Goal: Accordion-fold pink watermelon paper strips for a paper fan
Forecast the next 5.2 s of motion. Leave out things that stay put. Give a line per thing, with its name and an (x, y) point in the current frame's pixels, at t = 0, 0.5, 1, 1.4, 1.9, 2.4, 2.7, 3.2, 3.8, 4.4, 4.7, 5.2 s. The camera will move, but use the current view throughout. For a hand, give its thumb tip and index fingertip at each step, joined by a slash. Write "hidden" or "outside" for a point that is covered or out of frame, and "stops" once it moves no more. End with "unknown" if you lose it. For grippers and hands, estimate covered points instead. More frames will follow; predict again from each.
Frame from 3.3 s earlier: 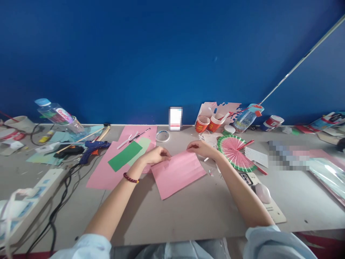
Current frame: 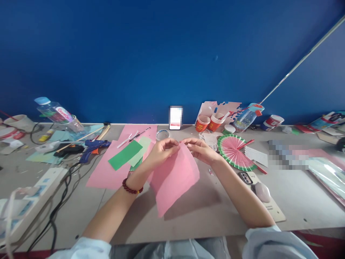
pink watermelon paper with green edges: (174, 176) (178, 175) (171, 165) (194, 147) (181, 153) (182, 159) (181, 162) (178, 155) stops
left hand: (181, 146)/(179, 147) (183, 147)/(182, 150) (172, 140)/(172, 146) (163, 134)/(162, 128) (176, 147)/(180, 149) (161, 141)/(162, 142) (158, 147)/(158, 149) (154, 165)/(157, 167) (168, 168)/(172, 170) (169, 163)/(174, 166) (170, 162)/(173, 164) (170, 163)/(172, 164)
right hand: (187, 147)/(181, 143) (186, 148)/(181, 145) (191, 142)/(191, 143) (203, 137)/(200, 136) (181, 155)/(181, 149) (203, 158)/(201, 159) (203, 160)/(203, 161) (199, 163)/(196, 164) (199, 166)/(196, 167) (198, 163)/(197, 165) stops

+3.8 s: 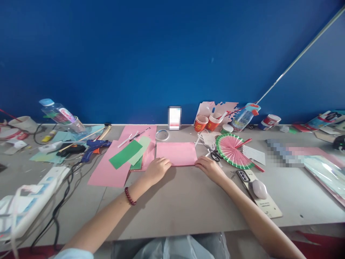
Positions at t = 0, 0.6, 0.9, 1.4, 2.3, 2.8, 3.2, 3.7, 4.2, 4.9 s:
pink watermelon paper with green edges: (176, 154) (176, 153) (176, 153) (177, 154) (183, 151) (179, 154) (179, 159) (179, 174) (178, 172) (179, 177)
left hand: (168, 166)/(171, 168) (169, 161)/(173, 164) (169, 161)/(172, 162) (169, 162)/(171, 162) (188, 148)/(189, 148) (183, 148)/(184, 148) (185, 149)/(186, 149) (184, 148)/(186, 149) (183, 147)/(184, 148) (182, 147)/(184, 146)
right hand: (197, 164)/(194, 165) (197, 161)/(196, 163) (196, 161)/(197, 163) (197, 161)/(197, 164) (189, 147)/(188, 144) (187, 146)/(184, 145) (188, 145)/(187, 147) (187, 147)/(187, 149) stops

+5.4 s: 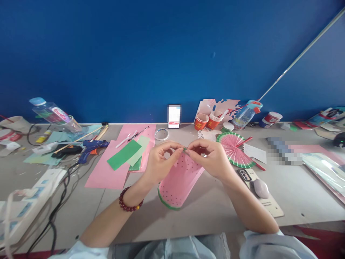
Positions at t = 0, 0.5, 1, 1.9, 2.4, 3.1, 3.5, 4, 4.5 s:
pink watermelon paper with green edges: (180, 179) (181, 175) (180, 176) (175, 174) (173, 170) (170, 169) (169, 168) (168, 167) (167, 170)
left hand: (183, 149)/(185, 150) (184, 151)/(185, 150) (184, 150)/(184, 152) (185, 151)/(184, 149) (184, 151)/(183, 150) (183, 152)/(183, 153) (184, 153)/(183, 154) (182, 150)/(181, 152) (180, 152)/(181, 156)
right hand: (187, 151)/(187, 153) (189, 152)/(188, 154) (189, 153)/(187, 154) (186, 147)/(184, 144) (187, 143)/(187, 144) (183, 151)/(182, 146) (183, 150)/(182, 150) stops

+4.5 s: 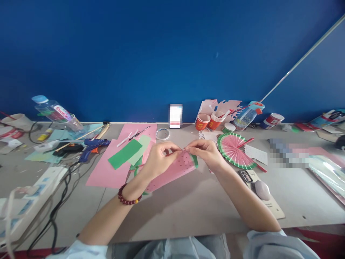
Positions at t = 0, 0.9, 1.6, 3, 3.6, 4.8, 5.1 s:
pink watermelon paper with green edges: (169, 170) (169, 162) (169, 161) (168, 157) (168, 157) (168, 155) (168, 158)
left hand: (182, 151)/(183, 156) (178, 149)/(180, 149) (178, 148)/(179, 151) (177, 149)/(179, 151) (181, 149)/(181, 151) (173, 146)/(175, 149) (174, 147)/(176, 149)

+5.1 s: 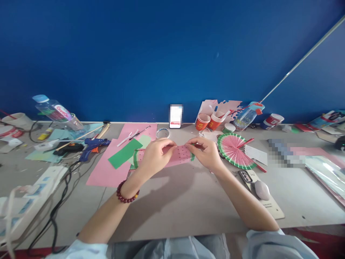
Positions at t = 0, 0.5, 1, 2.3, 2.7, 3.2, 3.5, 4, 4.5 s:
pink watermelon paper with green edges: (168, 158) (169, 158) (169, 158) (168, 164) (167, 165) (169, 156) (169, 157) (168, 162) (168, 163)
left hand: (174, 147)/(176, 149) (176, 147)/(177, 145) (174, 145)/(176, 147) (177, 148)/(177, 154) (177, 147)/(177, 154) (171, 146)/(171, 148) (170, 145)/(171, 149) (170, 146)/(169, 152) (175, 147)/(175, 153)

